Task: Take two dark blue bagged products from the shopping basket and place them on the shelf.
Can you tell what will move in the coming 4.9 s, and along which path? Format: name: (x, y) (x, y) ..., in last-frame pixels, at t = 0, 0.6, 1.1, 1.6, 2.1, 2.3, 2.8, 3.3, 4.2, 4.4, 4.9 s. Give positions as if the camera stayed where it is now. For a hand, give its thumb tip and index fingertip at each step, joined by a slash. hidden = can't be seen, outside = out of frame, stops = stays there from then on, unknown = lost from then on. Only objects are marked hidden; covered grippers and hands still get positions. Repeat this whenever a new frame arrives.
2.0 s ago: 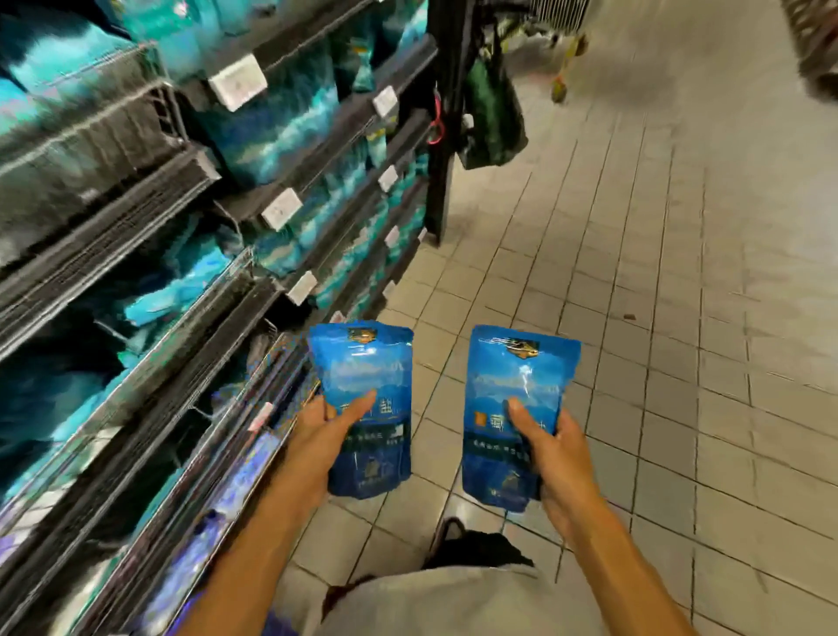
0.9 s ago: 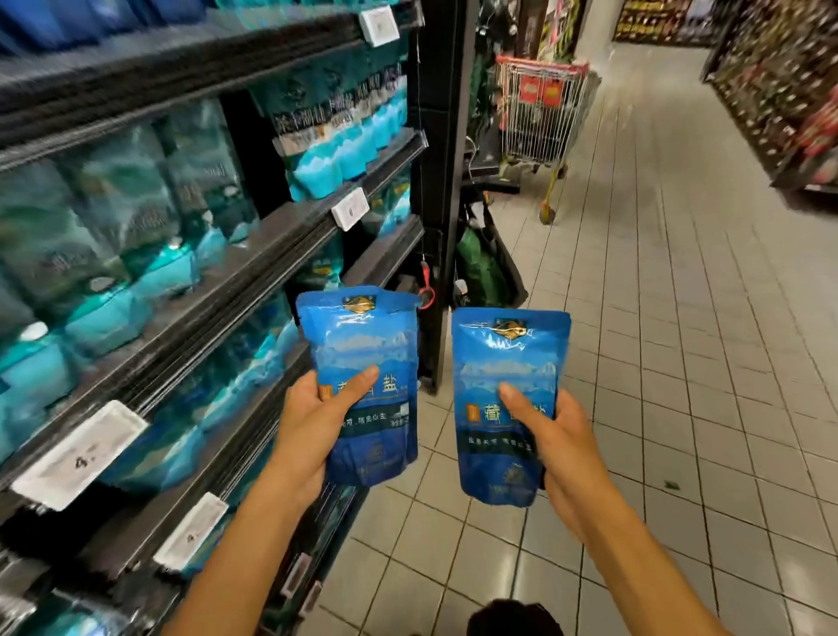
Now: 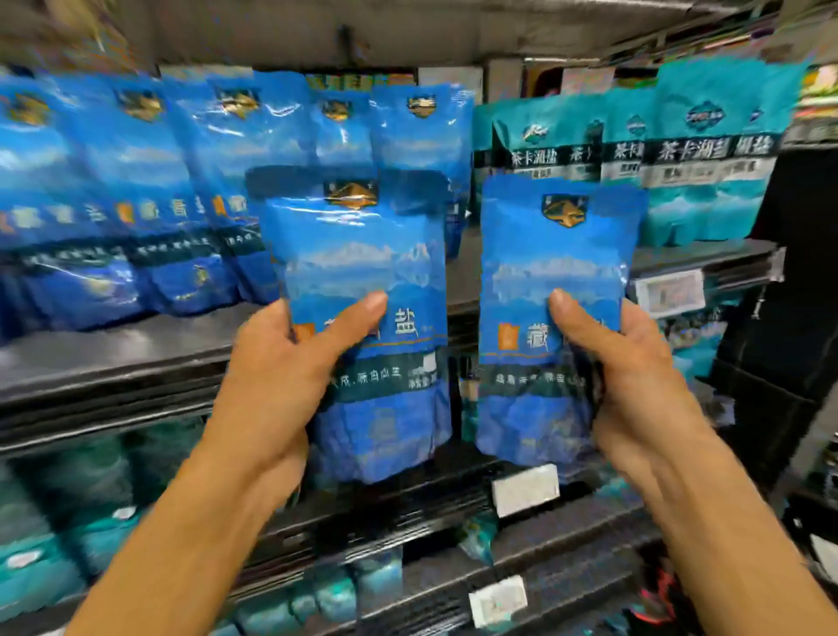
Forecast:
dark blue salt pouch: (363, 321) (352, 189) (355, 186) (339, 186) (343, 198) (343, 198) (343, 198) hidden hidden hidden hidden
dark blue salt pouch: (550, 319) (450, 184) (448, 185) (424, 183) (429, 192) (429, 192) (429, 192) hidden hidden hidden hidden
left hand: (382, 306)/(384, 285) (376, 207)/(356, 205) (366, 262)/(319, 267) (357, 253)/(304, 253) (315, 218)/(307, 246) (273, 262)/(280, 289) outside outside unknown
right hand: (552, 309)/(530, 290) (440, 205)/(432, 193) (442, 238)/(437, 212) (415, 232)/(430, 216) (431, 240)/(466, 215) (402, 265)/(416, 266) (241, 624)/(246, 632) outside outside outside outside

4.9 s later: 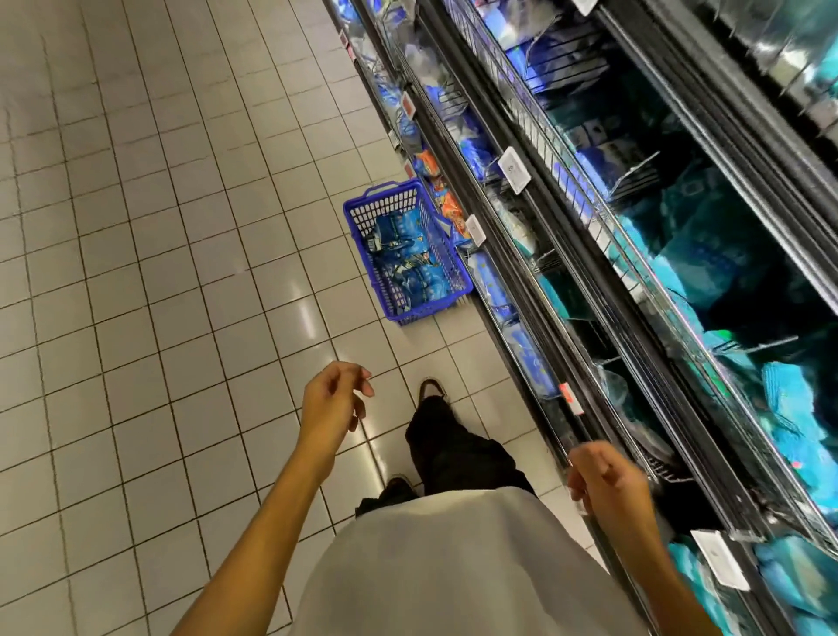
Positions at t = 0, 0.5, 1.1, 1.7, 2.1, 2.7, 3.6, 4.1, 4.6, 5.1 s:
dark blue salt pouch: hidden hidden hidden (417, 255) (417, 255) (412, 257) (396, 246) (376, 194) (342, 110) (331, 1)
dark blue salt pouch: hidden hidden hidden (431, 278) (431, 278) (425, 276) (414, 265) (402, 219) (391, 137) (414, 60)
left hand: (351, 371)/(370, 380) (304, 270)/(322, 277) (287, 190)/(300, 198) (404, 250)/(403, 258) (421, 279)/(410, 267) (410, 285)/(407, 284) (402, 270)/(402, 271) (385, 240)/(390, 236) (350, 189)/(356, 187) (341, 88)/(349, 111)
right hand: (575, 457)/(568, 468) (457, 251)/(459, 258) (371, 174)/(371, 178) (420, 278)/(417, 277) (424, 292)/(432, 300) (416, 299)/(422, 303) (409, 287)/(408, 287) (408, 243)/(404, 251) (410, 168)/(402, 184) (435, 108)/(433, 124)

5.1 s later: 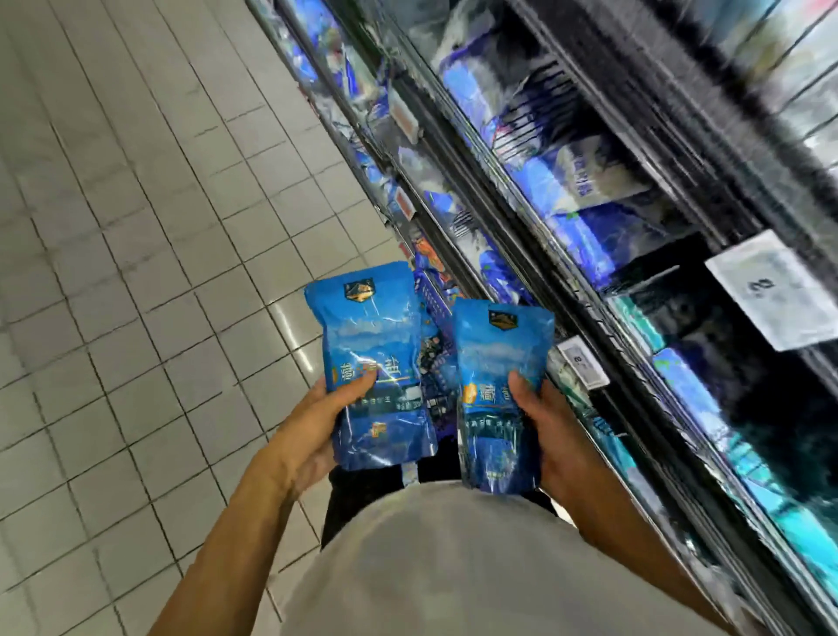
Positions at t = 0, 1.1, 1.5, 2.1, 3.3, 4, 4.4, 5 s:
dark blue salt pouch: (373, 365) outside outside hidden hidden hidden hidden hidden
dark blue salt pouch: (500, 393) outside hidden hidden hidden hidden hidden hidden
left hand: (375, 380)/(380, 370) outside outside unknown
right hand: (508, 380)/(493, 364) outside outside unknown

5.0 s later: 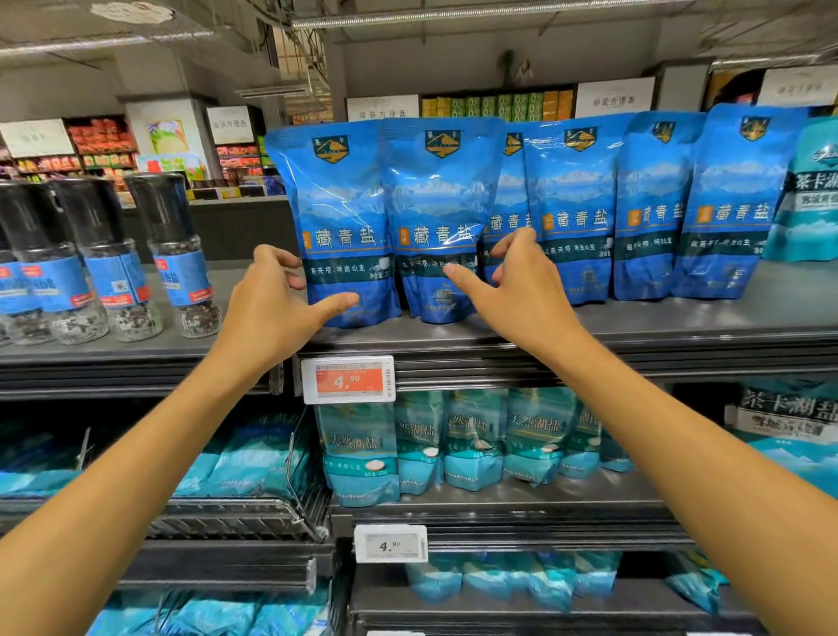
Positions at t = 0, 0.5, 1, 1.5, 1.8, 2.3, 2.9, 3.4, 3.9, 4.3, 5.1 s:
left hand: (352, 293)/(298, 265) (293, 443)/(300, 448) outside outside outside unknown
right hand: (449, 263)/(491, 257) (411, 456)/(409, 467) outside outside outside outside outside outside outside outside outside

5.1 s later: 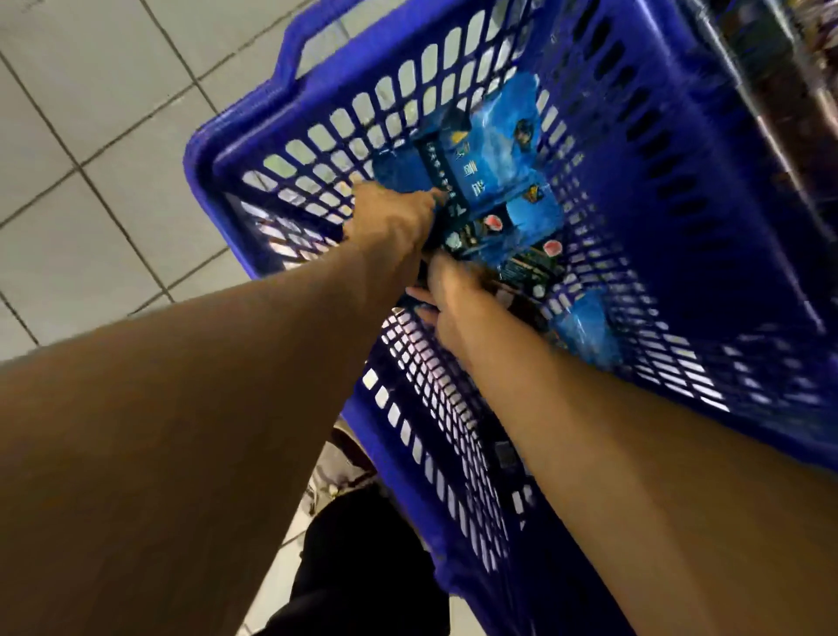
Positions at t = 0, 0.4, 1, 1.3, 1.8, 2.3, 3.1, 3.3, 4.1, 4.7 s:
dark blue salt pouch: (484, 229) (459, 251) hidden hidden hidden hidden hidden hidden hidden hidden
left hand: (432, 200)/(420, 199) (445, 198)/(423, 202) outside/(522, 419) unknown
right hand: (429, 257)/(426, 256) (427, 259)/(446, 268) unknown

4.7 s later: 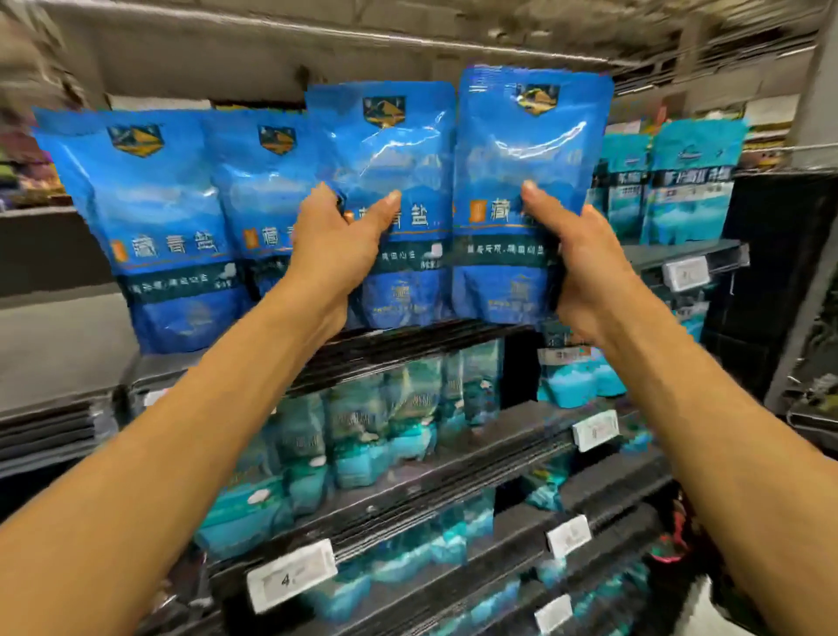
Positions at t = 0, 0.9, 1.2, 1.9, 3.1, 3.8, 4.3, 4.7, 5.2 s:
dark blue salt pouch: (389, 203) (364, 210) (363, 210) (362, 210) hidden hidden hidden hidden hidden
dark blue salt pouch: (521, 194) (436, 202) (433, 203) (432, 205) hidden hidden hidden hidden hidden
left hand: (394, 197)/(386, 203) (381, 276)/(340, 269) (380, 273)/(341, 265) (378, 262)/(337, 280) outside unknown
right hand: (517, 196)/(504, 190) (431, 260)/(435, 246) (431, 257)/(449, 253) (437, 248)/(465, 248) outside outside outside outside unknown

